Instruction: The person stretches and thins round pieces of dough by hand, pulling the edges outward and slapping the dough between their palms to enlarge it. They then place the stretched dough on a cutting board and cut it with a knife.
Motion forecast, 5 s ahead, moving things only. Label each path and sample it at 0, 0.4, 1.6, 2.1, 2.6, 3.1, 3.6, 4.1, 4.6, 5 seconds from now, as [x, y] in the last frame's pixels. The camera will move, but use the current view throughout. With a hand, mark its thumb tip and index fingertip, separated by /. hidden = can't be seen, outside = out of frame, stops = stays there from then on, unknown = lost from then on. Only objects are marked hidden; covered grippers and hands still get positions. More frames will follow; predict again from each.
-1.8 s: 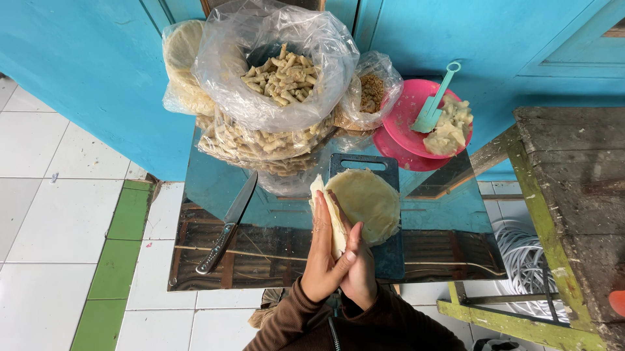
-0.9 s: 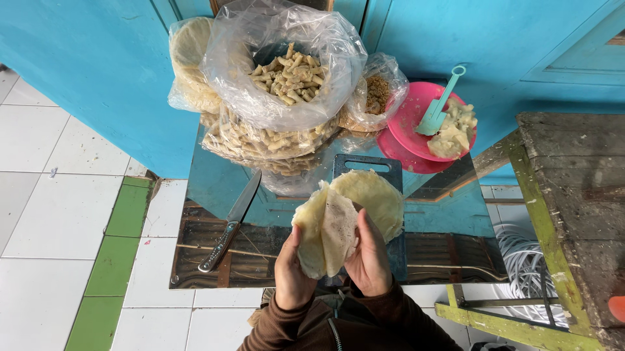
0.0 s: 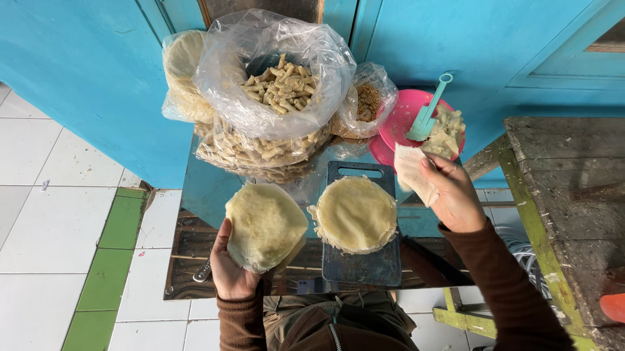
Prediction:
thin round dough sheets: [266, 227] [270, 229] [313, 229] [318, 230] [321, 230] [317, 238] [320, 240] [322, 236] [319, 241] [314, 239]
thin round dough sheet: [415, 174] [355, 213] [360, 209] stops
left hand: [227, 223]/[247, 208] [230, 225]/[250, 209] [288, 228]/[298, 194] [292, 229]/[319, 208] [330, 238]/[326, 219] [304, 225]/[292, 198] [311, 227]/[309, 211] [307, 234]/[305, 224] [308, 223]/[308, 218] [300, 231]/[305, 226]
right hand: [424, 167]/[412, 156] [353, 244]/[336, 230] [329, 227]/[326, 224] [318, 241]/[325, 231] [328, 228]/[329, 217] [331, 232]/[331, 220] [338, 228]/[335, 220] [334, 229]/[337, 214] [340, 225]/[339, 221] [328, 227]/[326, 219]

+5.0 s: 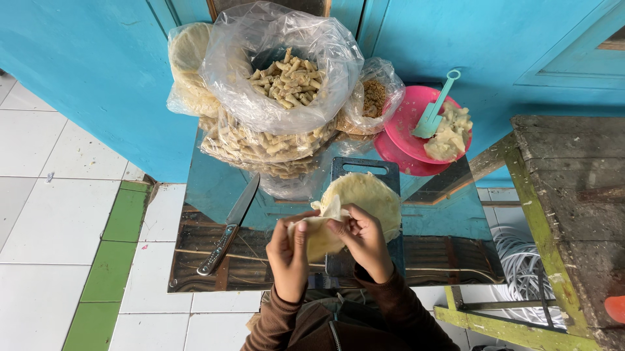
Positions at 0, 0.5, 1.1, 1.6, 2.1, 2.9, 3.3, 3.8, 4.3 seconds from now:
thin round dough sheets: [317, 235] [314, 239] [304, 236] [294, 234] [274, 240] [315, 239] [323, 234] [315, 239] [313, 215]
thin round dough sheet: hidden [332, 234] [328, 236] [347, 214] [407, 149] [364, 209] [365, 211] [364, 204] [364, 204]
left hand: [303, 227]/[309, 222] [308, 218]/[301, 202] [294, 218]/[290, 217] [274, 220]/[274, 209] [252, 219]/[255, 210] [329, 205]/[324, 201] [339, 206]/[334, 204] [315, 199]/[312, 190] [308, 215]/[295, 188]
right hand: [331, 223]/[330, 215] [346, 213]/[347, 216] [337, 220]/[337, 216] [379, 205]/[370, 199] [427, 157]/[421, 148] [367, 177]/[366, 172] [363, 182]/[366, 177] [362, 175]/[358, 162] [329, 245]/[333, 213]

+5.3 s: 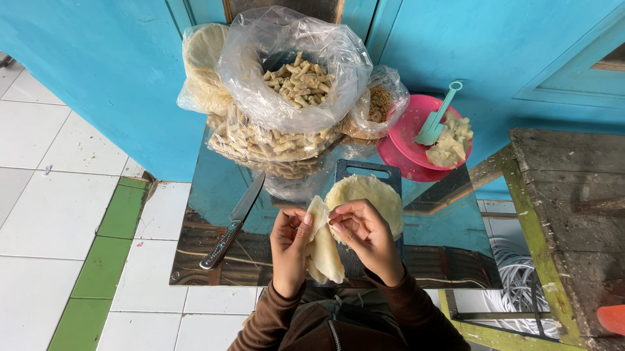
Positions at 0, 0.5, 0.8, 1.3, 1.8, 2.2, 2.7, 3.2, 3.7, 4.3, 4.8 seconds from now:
thin round dough sheets: [321, 241] [334, 243] [333, 242] [334, 219] [336, 225] [334, 231] [331, 230] [326, 236] [377, 161] [368, 150] [360, 138]
left hand: [309, 218]/[308, 216] [323, 227]/[332, 229] [327, 229]/[331, 226] [329, 224]/[331, 222] [314, 219]/[318, 220] [322, 219]/[320, 211] [310, 215]/[312, 213] [311, 226]/[322, 211] [380, 144]/[374, 133] [363, 120]/[363, 109] [379, 108]/[371, 97]
right hand: [337, 227]/[339, 212] [335, 221]/[340, 209] [334, 231]/[342, 218] [359, 216]/[351, 217] [351, 216]/[363, 216] [351, 220]/[361, 211] [345, 219]/[344, 212] [342, 227]/[338, 223] [400, 144]/[394, 140] [371, 126]/[390, 122] [385, 117]/[388, 117]

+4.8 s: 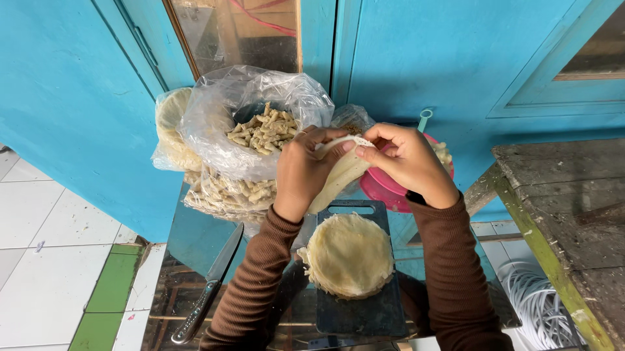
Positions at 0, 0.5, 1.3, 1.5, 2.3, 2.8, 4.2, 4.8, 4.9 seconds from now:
thin round dough sheets: [338, 175] [339, 171] [328, 167] [327, 165] [321, 165] [308, 155] [259, 179] [268, 183] [277, 189]
thin round dough sheet: hidden hidden [359, 170] [354, 166] [361, 159] [390, 153] [379, 202] [334, 249] [334, 260]
left hand: [350, 144]/[341, 135] [335, 136]/[331, 137] [327, 129]/[327, 136] [334, 136]/[332, 141] [325, 129]/[326, 131] [285, 116]/[288, 119] [279, 140]/[273, 141] [305, 149]/[297, 144] [312, 157]/[308, 152]
right hand: [359, 152]/[363, 152] [349, 161]/[343, 144] [359, 147]/[366, 150] [352, 157]/[350, 146] [370, 138]/[372, 141] [419, 126]/[412, 123] [387, 175]/[390, 172] [345, 285]/[336, 266] [347, 301]/[338, 265]

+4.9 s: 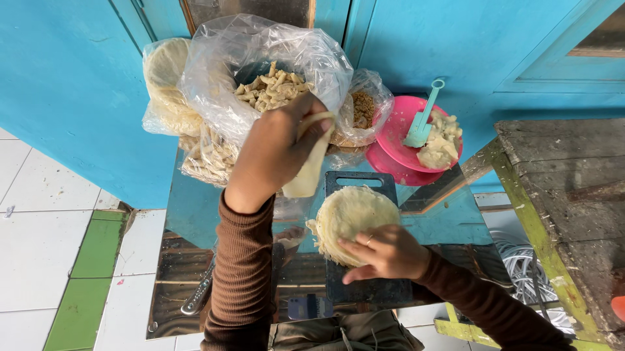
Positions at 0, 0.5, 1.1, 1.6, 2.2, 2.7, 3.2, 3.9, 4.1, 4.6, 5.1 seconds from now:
black-handled kitchen knife: [200, 292] [200, 292] [200, 292] [200, 292] [200, 292] [200, 292] [200, 292] [246, 271] [330, 231] [440, 196] [408, 214]
thin round dough sheets: [309, 161] [387, 215] [355, 235] [371, 213] [357, 230] stops
left hand: [326, 126]/[321, 120] [392, 195]/[388, 186] [346, 201]/[337, 189] [359, 209]/[350, 195] [338, 203]/[336, 195] [342, 182]/[341, 170] [290, 231]/[278, 204] [251, 274]/[241, 267] [327, 250]/[312, 242] [378, 222]/[382, 197] [369, 222]/[354, 177]
right hand: [349, 270]/[342, 237] [405, 209]/[400, 187] [364, 207]/[365, 203] [390, 198]/[389, 192] [368, 197]/[370, 196] [366, 191]/[368, 166] [341, 242]/[330, 201] [336, 261]/[323, 236] [333, 264]/[325, 243] [434, 212]/[415, 218] [407, 234]/[403, 225]

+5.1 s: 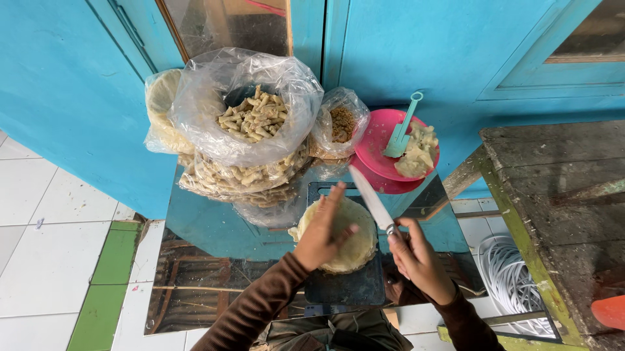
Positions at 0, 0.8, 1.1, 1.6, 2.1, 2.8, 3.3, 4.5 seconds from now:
black-handled kitchen knife: [385, 220] [371, 230] [376, 236] [396, 249] [396, 247] [367, 225] [347, 230] [382, 248]
left hand: [355, 229]/[340, 187] [324, 199]/[321, 175] [326, 217]/[308, 207] [328, 227]/[306, 213] [330, 223]/[308, 210] [330, 223]/[308, 210] [331, 224]/[308, 210] [363, 263]/[377, 236]
right hand: [392, 239]/[389, 231] [384, 247]/[387, 234] [397, 256]/[399, 242] [410, 265]/[415, 254] [412, 263]/[419, 251] [382, 227]/[386, 222] [367, 221]/[371, 222] [399, 264]/[408, 259]

